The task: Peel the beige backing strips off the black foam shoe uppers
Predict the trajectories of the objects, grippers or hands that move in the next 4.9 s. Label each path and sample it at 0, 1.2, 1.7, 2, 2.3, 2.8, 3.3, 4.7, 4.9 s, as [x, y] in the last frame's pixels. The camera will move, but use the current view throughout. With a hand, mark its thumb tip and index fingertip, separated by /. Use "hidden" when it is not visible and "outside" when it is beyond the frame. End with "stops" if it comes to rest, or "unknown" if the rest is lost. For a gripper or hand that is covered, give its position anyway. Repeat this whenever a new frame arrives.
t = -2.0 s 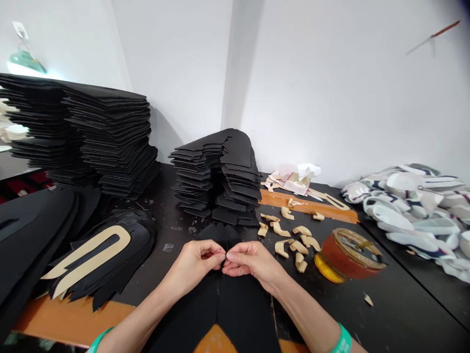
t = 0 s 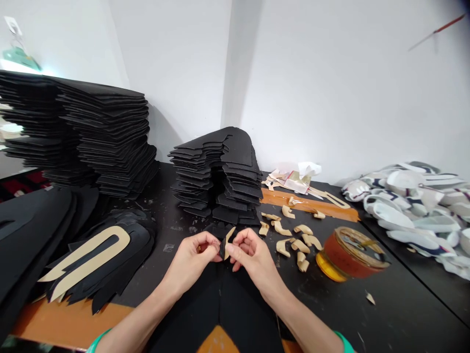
black U-shaped adhesive piece: [222, 252] [228, 245] [222, 250] [223, 252] [227, 252] [229, 285] [221, 300] [222, 273] [221, 271]
beige backing strip: [228, 241] [238, 239] [231, 236] [226, 233] [231, 233] [222, 265] [220, 312] [222, 278] [223, 278]
left hand: [221, 246]/[221, 251] [222, 242]/[218, 248] [215, 239]/[209, 245] [220, 241]/[213, 247] [224, 246]/[218, 250] [193, 255]/[194, 238] [212, 276]/[207, 276] [212, 253]/[206, 260] [212, 254]/[206, 259]
right hand: [227, 245]/[234, 246] [242, 235]/[252, 243] [235, 259]/[237, 249] [237, 255]/[233, 263] [243, 256]/[237, 261] [252, 286]/[248, 295] [241, 279]/[242, 279] [231, 256]/[230, 257] [232, 257]/[232, 253]

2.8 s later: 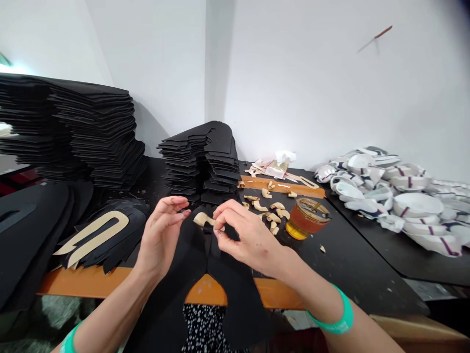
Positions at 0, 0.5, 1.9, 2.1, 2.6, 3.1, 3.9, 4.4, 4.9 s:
black U-shaped adhesive piece: [208, 230] [205, 248] [209, 240] [209, 240] [208, 238] [203, 240] [206, 246] [204, 252] [203, 259]
beige backing strip: [203, 219] [204, 255] [210, 244] [210, 244] [208, 243] [211, 229] [210, 281] [208, 284] [210, 294]
left hand: [181, 213]/[182, 203] [198, 233]/[195, 235] [200, 227]/[196, 232] [201, 227]/[196, 232] [194, 229]/[188, 230] [212, 225]/[213, 227] [212, 239]/[216, 238] [215, 247]/[216, 243] [215, 250]/[215, 244]
right hand: [224, 231]/[220, 234] [220, 234]/[221, 234] [217, 228]/[216, 229] [217, 229]/[217, 225] [239, 236]/[226, 232] [220, 238]/[211, 240] [218, 270]/[212, 275] [215, 277]/[212, 280] [217, 285]/[212, 287]

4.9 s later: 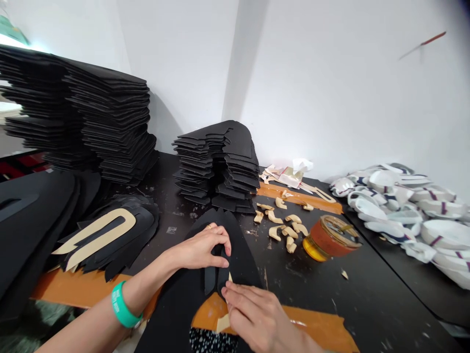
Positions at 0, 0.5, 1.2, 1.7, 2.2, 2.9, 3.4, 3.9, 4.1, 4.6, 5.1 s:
black foam shoe upper: [200, 276] [200, 276] [200, 276] [200, 276] [200, 276] [200, 276] [200, 276] [200, 276] [209, 277] outside outside
black U-shaped adhesive piece: [216, 275] [217, 258] [223, 255] [217, 245] [217, 251] [222, 252] [223, 254] [221, 269] [219, 258] [12, 247] outside
beige backing strip: [224, 321] [269, 281] hidden hidden hidden hidden hidden hidden hidden hidden hidden
beige backing strip: hidden hidden [211, 228] [213, 261] [209, 301] [207, 301] [209, 314] [250, 294] [257, 279] [252, 226] [248, 178]
left hand: [229, 266]/[229, 258] [228, 283]/[228, 257] [219, 233]/[222, 240] [203, 209]/[222, 231] [218, 242]/[227, 235] [216, 262]/[228, 239] [216, 274]/[229, 242] [219, 308]/[226, 240] [209, 263]/[198, 223] outside/[18, 175] outside
right hand: [233, 312]/[226, 311] [287, 298]/[275, 293] [255, 235]/[250, 223] [221, 255]/[216, 264] [216, 295]/[211, 299] [213, 298]/[210, 301] [216, 311]/[208, 319] [247, 304]/[261, 325] [247, 280]/[258, 291] unknown

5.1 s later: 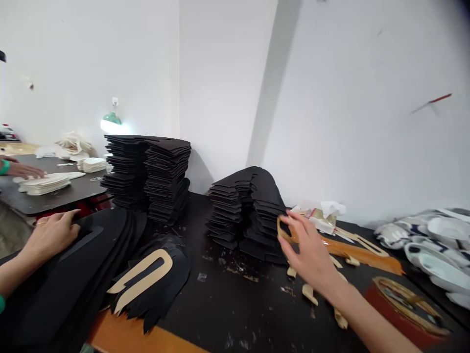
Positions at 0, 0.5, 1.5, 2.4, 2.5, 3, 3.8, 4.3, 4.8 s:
black foam shoe upper: [70, 263] [105, 246] stops
black foam shoe upper: [253, 178] [253, 183] [243, 310] [250, 329] stops
black U-shaped adhesive piece: hidden hidden [157, 271] [252, 289] [253, 289] [254, 293] [263, 302] stops
beige backing strip: [281, 227] [267, 211] outside [288, 289] [288, 288] [288, 291] [283, 289] stops
left hand: [83, 219]/[84, 212] [139, 233]/[141, 228] [154, 231]/[154, 225] [252, 269]/[246, 273] [254, 269]/[249, 272] [252, 274]/[246, 263] [266, 296]/[267, 304] stops
right hand: [284, 237]/[281, 220] [260, 210]/[265, 201] outside [272, 280]/[266, 281] [272, 282]/[267, 283] [273, 288]/[271, 293] [269, 294]/[267, 298] stops

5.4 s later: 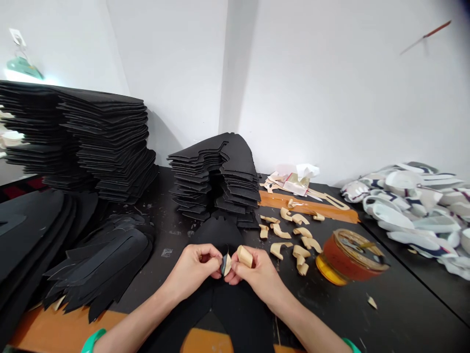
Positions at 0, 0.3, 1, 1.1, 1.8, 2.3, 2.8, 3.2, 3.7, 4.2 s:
black U-shaped adhesive piece: [223, 266] [223, 259] [224, 256] [224, 254] [217, 248] [217, 251] [221, 267] [218, 266] stops
beige backing strip: [245, 256] [256, 249] [248, 265] [248, 267] [271, 251] [241, 282] [261, 266] [244, 253] [236, 246] [234, 245]
beige backing strip: [228, 264] [229, 260] [228, 251] [226, 252] [231, 239] [226, 237] [221, 291] [217, 281] [217, 274] [217, 273]
left hand: [221, 261]/[223, 266] [220, 255]/[220, 260] [225, 261]/[222, 264] [230, 261]/[221, 266] [214, 241]/[206, 247] [205, 247]/[205, 235] [208, 263]/[202, 266] [214, 250]/[202, 258] [209, 248]/[203, 255] [209, 247]/[202, 254]
right hand: [232, 267]/[232, 267] [236, 246]/[241, 250] [235, 262]/[239, 269] [235, 264]/[240, 272] [252, 240]/[258, 237] [233, 267]/[226, 272] [238, 262]/[243, 267] [227, 253]/[233, 262] [228, 248]/[239, 259] [228, 249]/[239, 258]

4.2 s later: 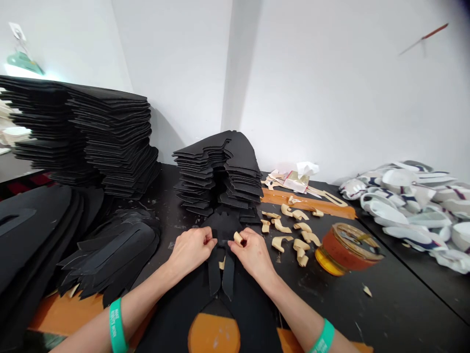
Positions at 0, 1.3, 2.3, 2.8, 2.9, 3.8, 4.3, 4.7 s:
black U-shaped adhesive piece: [222, 256] [218, 259] [219, 264] [220, 265] [219, 266] [217, 275] [218, 276] [219, 271]
beige backing strip: [238, 238] [236, 264] [241, 298] [243, 332] [243, 334] [241, 344] outside [319, 336]
beige backing strip: [222, 264] [222, 266] [229, 282] [227, 309] [226, 310] [226, 318] [225, 331] [262, 337]
left hand: [214, 240]/[207, 246] [202, 244]/[198, 246] [217, 253]/[229, 252] [216, 252]/[231, 256] [223, 256]/[231, 257] [232, 280]/[233, 262] [233, 287]/[233, 262] [232, 304]/[233, 263]
right hand: [232, 242]/[243, 250] [244, 255]/[225, 246] [244, 279]/[233, 283] [244, 309]/[228, 305] [242, 310]/[228, 306] [242, 316]/[229, 312] [242, 326]/[226, 324] [279, 311]/[266, 309]

